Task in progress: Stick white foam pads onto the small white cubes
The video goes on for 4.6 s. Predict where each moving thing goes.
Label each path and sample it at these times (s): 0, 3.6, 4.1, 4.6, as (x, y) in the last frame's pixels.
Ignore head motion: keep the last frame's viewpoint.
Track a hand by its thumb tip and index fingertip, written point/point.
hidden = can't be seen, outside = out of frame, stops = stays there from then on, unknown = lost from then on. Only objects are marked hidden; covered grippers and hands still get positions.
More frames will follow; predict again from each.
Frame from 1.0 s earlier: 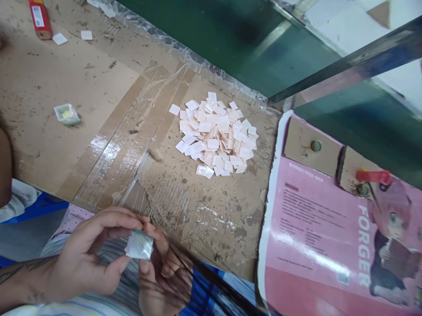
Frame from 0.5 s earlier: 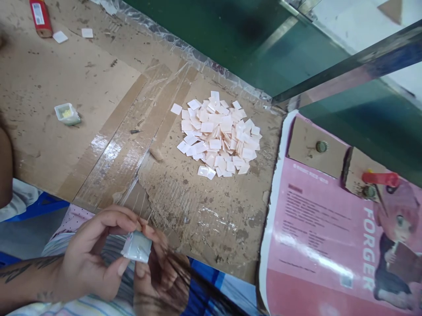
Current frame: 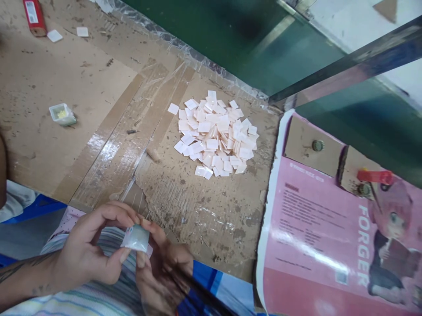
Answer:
small white cube: (62, 114) hidden hidden (57, 125)

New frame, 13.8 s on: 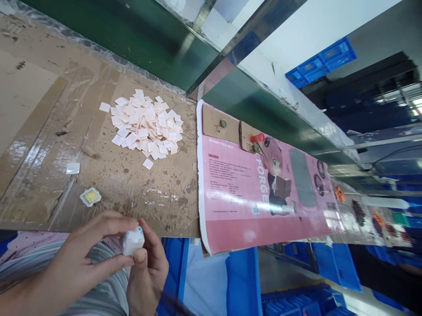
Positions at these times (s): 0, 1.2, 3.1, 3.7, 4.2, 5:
small white cube: (133, 241) (127, 274) (184, 200) stops
small white cube: (91, 197) (91, 197) (90, 216) (102, 219) (108, 222) (104, 217)
white foam pad: (73, 168) (73, 168) (115, 232) hidden hidden hidden
left hand: (130, 251)/(132, 228) (109, 281)/(126, 273) (95, 229)/(105, 203) (101, 222)/(104, 215) (96, 224)/(109, 215) (95, 222)/(109, 212)
right hand: (136, 252)/(141, 222) (108, 290)/(118, 267) (117, 250)/(112, 240) unknown

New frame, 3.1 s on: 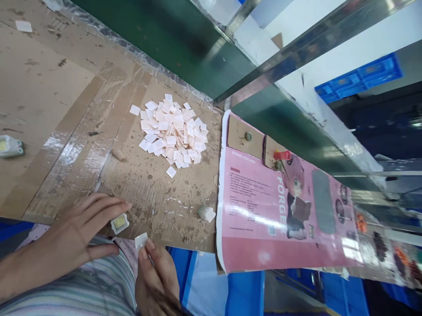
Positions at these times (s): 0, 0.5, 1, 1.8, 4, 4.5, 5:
small white cube: (120, 223) (129, 226) (130, 227) (129, 223) (136, 235) (136, 238) (136, 243)
left hand: (121, 234)/(129, 207) (125, 227)/(127, 220) (120, 229)/(131, 219) (119, 226)/(132, 217) (122, 246)/(137, 221) (121, 245)/(137, 233) (125, 247)/(142, 225)

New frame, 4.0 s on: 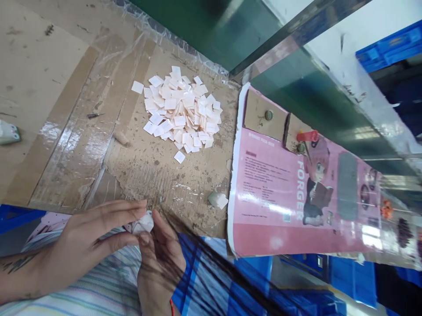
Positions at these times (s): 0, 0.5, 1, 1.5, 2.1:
small white cube: (142, 223) (142, 225) (143, 230) (135, 220) (136, 215)
left hand: (129, 233)/(143, 208) (127, 232)/(143, 220) (132, 234)/(148, 212) unknown
right hand: (142, 236)/(152, 213) (141, 238)/(145, 224) (122, 236)/(120, 217) (134, 230)/(133, 225) (134, 223)/(136, 215)

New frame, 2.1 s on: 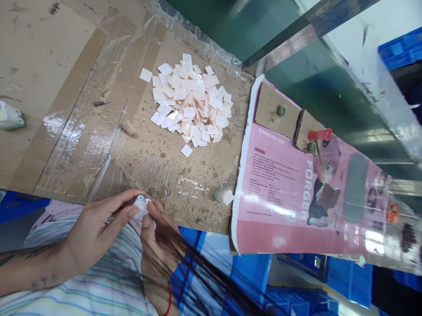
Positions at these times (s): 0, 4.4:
small white cube: (140, 207) (143, 229)
left hand: (134, 206)/(143, 195) (127, 242)/(138, 207)

